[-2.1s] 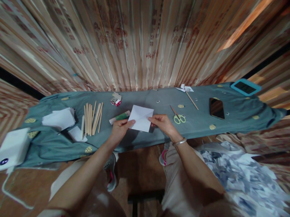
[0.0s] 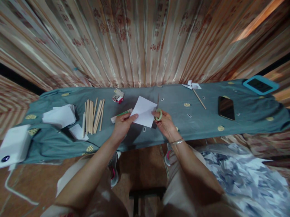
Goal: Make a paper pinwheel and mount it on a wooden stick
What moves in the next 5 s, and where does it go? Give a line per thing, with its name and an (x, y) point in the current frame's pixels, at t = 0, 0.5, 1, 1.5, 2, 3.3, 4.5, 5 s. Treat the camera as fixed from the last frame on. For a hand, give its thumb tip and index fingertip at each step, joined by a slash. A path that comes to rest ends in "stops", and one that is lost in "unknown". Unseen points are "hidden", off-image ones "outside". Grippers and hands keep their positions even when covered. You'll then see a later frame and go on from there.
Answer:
creased white paper square: (144, 112) (132, 104) (130, 104) (130, 104) (130, 104) (132, 105) (135, 107) (135, 108)
green-handled scissors: (159, 110) (151, 121) (146, 127) stops
left hand: (140, 115)/(138, 117) (130, 107)/(129, 109) (127, 106)/(127, 108) (128, 107)/(127, 109) (128, 107)/(128, 109) (130, 108)/(129, 110) (132, 111)/(132, 112) (133, 111)/(132, 113)
right hand: (151, 113)/(155, 111) (149, 121)/(146, 122) (145, 133)/(142, 131) (144, 134)/(141, 131) stops

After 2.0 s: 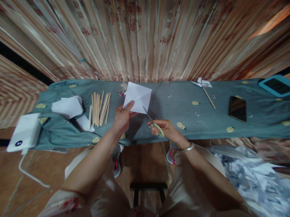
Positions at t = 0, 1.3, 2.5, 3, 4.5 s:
creased white paper square: (138, 98) (139, 99) (142, 101) stops
green-handled scissors: (152, 122) (153, 123) (153, 122) (153, 122) (165, 115)
left hand: (136, 101)/(134, 103) (137, 102)/(136, 104) (140, 105)/(139, 106) stops
right hand: (150, 129)/(148, 126) (149, 131)/(149, 127) (151, 130)/(149, 126) (150, 130)/(149, 126) (162, 119)/(160, 118)

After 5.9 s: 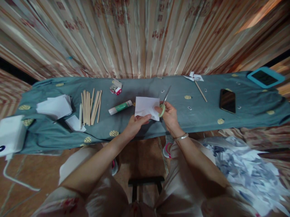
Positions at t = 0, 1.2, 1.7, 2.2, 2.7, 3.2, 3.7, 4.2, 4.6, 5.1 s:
creased white paper square: (147, 108) (129, 95) (133, 97) (132, 97) (132, 97) (131, 97) (132, 96) (132, 96) (134, 98) (135, 99)
green-handled scissors: (164, 104) (147, 123) (145, 124) (145, 123) stops
left hand: (152, 115)/(150, 114) (134, 100)/(130, 100) (135, 101)/(132, 101) (135, 102)/(132, 101) (135, 101)/(132, 101) (135, 101)/(131, 101) (135, 101)/(132, 101) (135, 102)/(132, 102) (137, 104)/(134, 104) (138, 105)/(135, 105)
right hand: (154, 106)/(159, 105) (143, 129)/(142, 128) (140, 131)/(142, 129) (140, 132)/(142, 129) (140, 131)/(142, 128) (140, 131)/(142, 128) (139, 131)/(142, 127) stops

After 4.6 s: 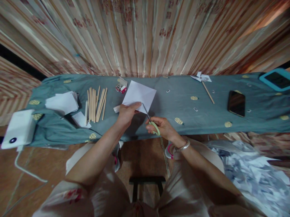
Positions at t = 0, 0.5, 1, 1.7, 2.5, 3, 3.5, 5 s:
creased white paper square: (139, 96) (140, 98) (141, 98) (141, 99) (141, 99) (139, 96) (135, 94) (158, 109)
green-handled scissors: (150, 121) (151, 120) (151, 120) (151, 120) (151, 120) (150, 121) (159, 115) (176, 100)
left hand: (143, 103)/(139, 103) (143, 104)/(140, 104) (143, 105)/(140, 105) (144, 106)/(141, 106) (145, 106)/(141, 105) (142, 103)/(138, 103) (139, 102)/(135, 98) (149, 115)/(146, 117)
right hand: (144, 129)/(146, 126) (145, 128)/(147, 126) (145, 128)/(147, 126) (145, 128)/(147, 126) (145, 128)/(148, 126) (145, 130)/(147, 128) (153, 119)/(154, 121) (165, 102)/(170, 101)

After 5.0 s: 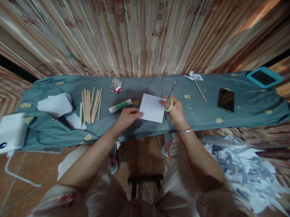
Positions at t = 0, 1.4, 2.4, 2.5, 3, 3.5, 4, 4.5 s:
creased white paper square: (152, 108) (130, 94) (131, 95) (131, 95) (131, 95) (133, 96) (133, 96) (136, 98)
green-handled scissors: (169, 98) (148, 117) (145, 118) stops
left hand: (144, 114)/(141, 116) (125, 96)/(130, 95) (127, 97)/(130, 98) (127, 97)/(130, 98) (126, 98)/(129, 97) (129, 98)/(131, 99) (129, 99)/(132, 99) (131, 100)/(133, 101)
right hand: (159, 101)/(163, 100) (144, 120)/(144, 122) (140, 124)/(142, 125) stops

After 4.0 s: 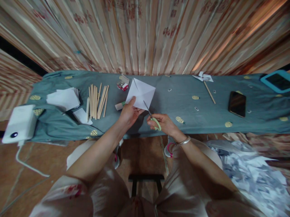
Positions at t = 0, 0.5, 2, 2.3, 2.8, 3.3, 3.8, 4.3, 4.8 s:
creased white paper square: (141, 94) (143, 96) (142, 96) (138, 93) (139, 96) (149, 108) (152, 107) (149, 102) (138, 94)
green-handled scissors: (152, 117) (152, 117) (151, 117) (153, 118) (162, 113) (169, 105) (168, 105) (166, 104) (156, 114)
left hand: (136, 97)/(139, 97) (139, 98)/(141, 99) (136, 98)/(140, 99) (133, 95)/(135, 94) (135, 96)/(135, 96) (146, 105)/(146, 106) (144, 98)/(151, 101) (152, 105)/(153, 105) (135, 97)/(139, 96)
right hand: (146, 124)/(148, 123) (146, 124)/(148, 122) (146, 124)/(148, 123) (148, 124)/(150, 125) (158, 117)/(158, 119) (163, 107)/(164, 109) (159, 110)/(162, 107) (156, 106)/(160, 105) (152, 115)/(151, 118)

